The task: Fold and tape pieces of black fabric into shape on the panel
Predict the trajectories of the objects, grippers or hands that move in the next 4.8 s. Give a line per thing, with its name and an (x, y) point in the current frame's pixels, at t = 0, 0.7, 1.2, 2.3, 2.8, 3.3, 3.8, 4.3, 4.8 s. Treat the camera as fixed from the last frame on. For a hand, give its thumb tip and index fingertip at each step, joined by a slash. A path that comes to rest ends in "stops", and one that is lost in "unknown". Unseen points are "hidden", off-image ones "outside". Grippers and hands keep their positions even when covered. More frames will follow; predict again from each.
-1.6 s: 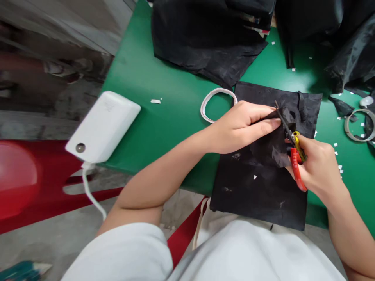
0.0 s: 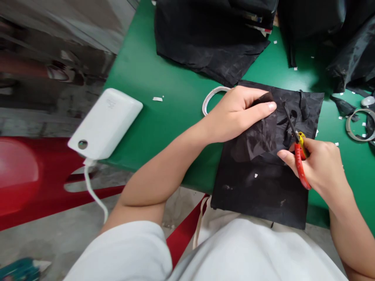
scissors with red and yellow handles: (298, 140) (295, 143) (304, 143) (330, 135) (324, 135) (307, 137) (304, 139) (300, 140) (297, 140)
small black fabric piece: (260, 131) (263, 125) (258, 126) (281, 132) (273, 107) (270, 98) (271, 103) (268, 103) (263, 101)
left hand: (280, 105)/(262, 122) (289, 122)/(286, 119) (281, 87)/(271, 109) (287, 144)/(282, 140) (289, 109)/(279, 103) (278, 94)/(274, 86) (286, 109)/(282, 99) (281, 110)/(280, 105) (273, 106)/(284, 108)
right hand: (276, 151)/(305, 161) (271, 160)/(300, 161) (279, 154)/(294, 153) (297, 141)/(298, 148) (288, 144)/(296, 146) (276, 150)/(296, 139) (278, 150)/(298, 147) (281, 148)/(301, 153) (280, 148)/(294, 153)

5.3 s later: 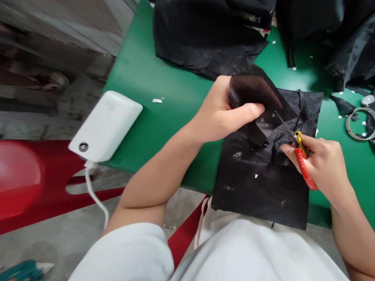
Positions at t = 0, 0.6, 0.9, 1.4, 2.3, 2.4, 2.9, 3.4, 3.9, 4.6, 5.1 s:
small black fabric piece: (259, 100) (258, 99) (266, 103) (261, 98) (266, 108) (266, 109) (267, 113) (268, 112) (269, 108) (270, 116) (270, 121)
left hand: (272, 108)/(276, 104) (275, 110)/(277, 108) (274, 101)/(271, 94) (276, 101)/(271, 92) (276, 112)/(275, 106) (278, 115)/(278, 108) (279, 118)/(283, 111) (279, 119)/(282, 112) (283, 115)/(268, 112) (281, 111)/(275, 114) (285, 122)/(275, 122)
right hand: (280, 148)/(301, 159) (278, 147)/(301, 162) (283, 145)/(306, 161) (277, 150)/(307, 161) (274, 153)/(304, 157) (275, 153)/(303, 157) (275, 151)/(292, 154) (278, 150)/(298, 161) (280, 147)/(309, 163) (275, 151)/(300, 155) (276, 151)/(301, 157)

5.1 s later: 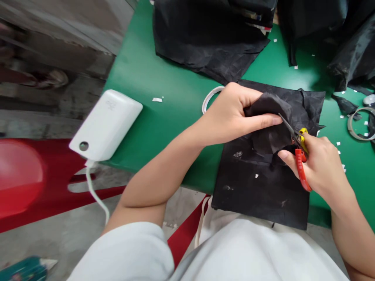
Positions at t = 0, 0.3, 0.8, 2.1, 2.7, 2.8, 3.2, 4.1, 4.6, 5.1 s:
small black fabric piece: (271, 121) (272, 123) (273, 125) (274, 126) (275, 128) (275, 128) (276, 131) (271, 134) (268, 131) (266, 125)
left hand: (287, 122)/(276, 122) (288, 125)/(272, 130) (285, 124)/(277, 129) (302, 115)/(271, 128) (296, 131)/(282, 135) (295, 131)/(282, 135) (291, 130)/(274, 137) (282, 125)/(259, 134) (279, 118)/(261, 131) (282, 118)/(266, 129)
right hand: (277, 151)/(303, 157) (277, 151)/(303, 157) (279, 150)/(307, 159) (276, 153)/(300, 159) (276, 154)/(295, 156) (276, 154)/(295, 156) (278, 152)/(297, 158) (279, 150)/(307, 167) stops

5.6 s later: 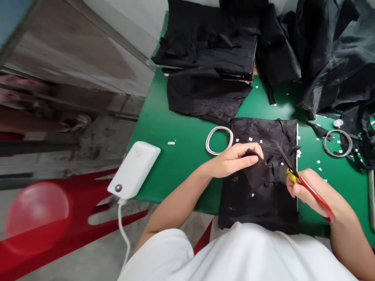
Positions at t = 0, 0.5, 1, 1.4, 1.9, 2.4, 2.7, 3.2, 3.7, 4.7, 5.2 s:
scissors with red and yellow handles: (293, 171) (299, 173) (330, 166) (311, 165) (306, 169) (294, 161) (292, 158) (290, 159) stops
small black fabric piece: (258, 169) (264, 179) (290, 161) (276, 153) (265, 139) (254, 137) (253, 137) (258, 137) (257, 137) (256, 134) (256, 134)
left hand: (261, 161)/(256, 166) (275, 170)/(264, 168) (295, 158)/(289, 155) (288, 158)/(280, 150) (275, 144)/(271, 140) (263, 144)/(264, 138) (264, 144)/(263, 138) (278, 148)/(272, 143) (279, 147)/(271, 143) (276, 145)/(265, 140) (276, 146)/(265, 138)
right hand: (285, 184)/(298, 197) (279, 176)/(278, 174) (297, 159)/(302, 165) (287, 158)/(292, 165) (280, 163)/(289, 161) (277, 163)/(295, 157) (278, 160)/(293, 157) (278, 162)/(292, 161) (277, 163)/(293, 167) (280, 160)/(293, 169) (283, 161)/(294, 170)

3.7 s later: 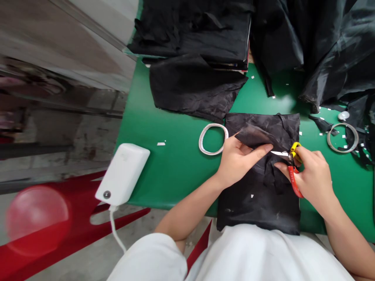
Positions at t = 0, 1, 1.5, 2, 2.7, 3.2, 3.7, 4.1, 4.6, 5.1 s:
left hand: (281, 149)/(271, 144) (277, 146)/(264, 140) (276, 147)/(264, 137) (272, 142)/(266, 137) (277, 146)/(270, 142) (277, 150)/(270, 143) (279, 148)/(271, 142) (278, 147)/(270, 140) (277, 146)/(270, 141) (278, 149)/(273, 143)
right hand: (278, 163)/(295, 167) (281, 160)/(295, 169) (284, 160)/(296, 170) (275, 164)/(295, 166) (273, 170)/(289, 161) (277, 164)/(294, 167) (281, 161)/(300, 171) (286, 159)/(300, 170) (278, 164)/(294, 166) (274, 169)/(289, 159)

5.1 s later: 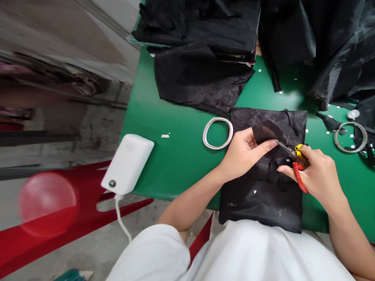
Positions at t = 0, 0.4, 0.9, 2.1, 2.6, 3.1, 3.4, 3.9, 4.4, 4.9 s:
small black fabric piece: (268, 133) (271, 135) (271, 136) (268, 134) (268, 133) (267, 134) (269, 136) (272, 141) (275, 145) (277, 145)
left hand: (286, 146)/(280, 139) (289, 149)/(287, 142) (287, 147)/(286, 143) (279, 143)/(274, 142) (283, 141)/(272, 145) (283, 143)/(276, 142) (284, 143)/(276, 144) (284, 146)/(277, 148) (283, 152)/(279, 153) (286, 155)/(278, 155)
right hand: (279, 166)/(294, 157) (279, 165)/(295, 159) (283, 161)/(302, 169) (287, 156)/(305, 167) (287, 157)/(303, 164) (282, 166)/(298, 163) (281, 170)/(297, 163) (280, 174)/(298, 160) (280, 169)/(296, 160) (282, 166)/(296, 160)

